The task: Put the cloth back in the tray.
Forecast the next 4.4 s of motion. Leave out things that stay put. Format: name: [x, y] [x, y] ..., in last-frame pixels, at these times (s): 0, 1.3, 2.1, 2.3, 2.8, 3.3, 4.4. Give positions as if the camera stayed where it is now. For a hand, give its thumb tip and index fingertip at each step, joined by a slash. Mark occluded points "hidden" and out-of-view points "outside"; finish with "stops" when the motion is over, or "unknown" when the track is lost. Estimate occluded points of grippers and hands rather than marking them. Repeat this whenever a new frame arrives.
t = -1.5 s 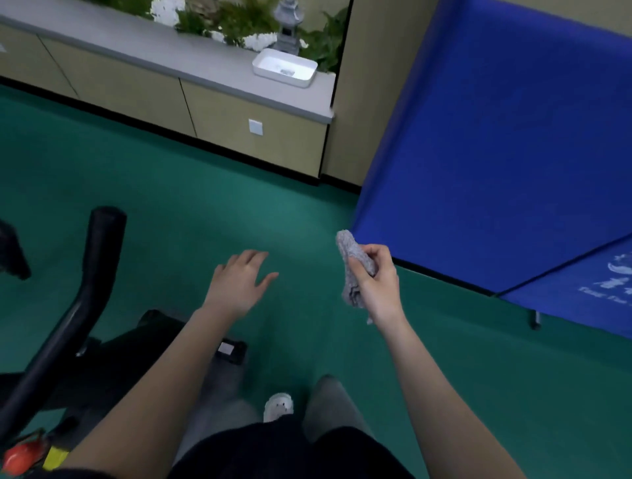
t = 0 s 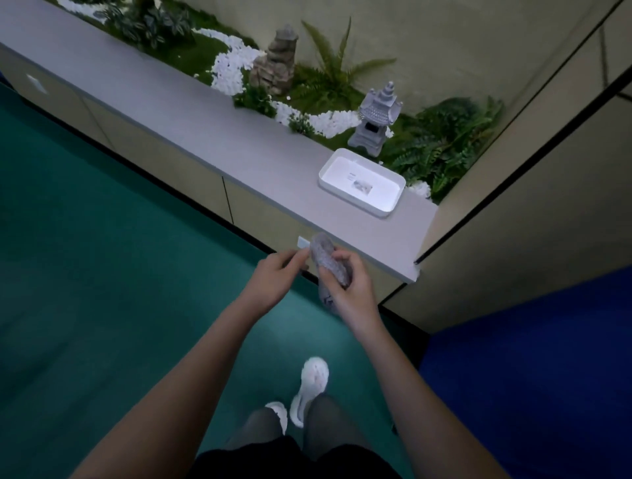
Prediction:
grey fluffy cloth: [329, 267] [359, 118] [368, 122] [371, 125] [371, 124] [374, 132] [362, 169]
left hand: [309, 251]/[314, 264] [358, 110]/[361, 115] [365, 113]/[371, 122] [377, 109]/[370, 126] [370, 114]/[372, 118] [376, 111]/[375, 119] [329, 166]/[324, 165]
right hand: [322, 269]/[328, 258] [365, 109]/[371, 116] [383, 108]/[382, 115] [379, 112]/[381, 118] [382, 118]/[380, 126] [389, 128]/[394, 131] [369, 168]/[376, 166]

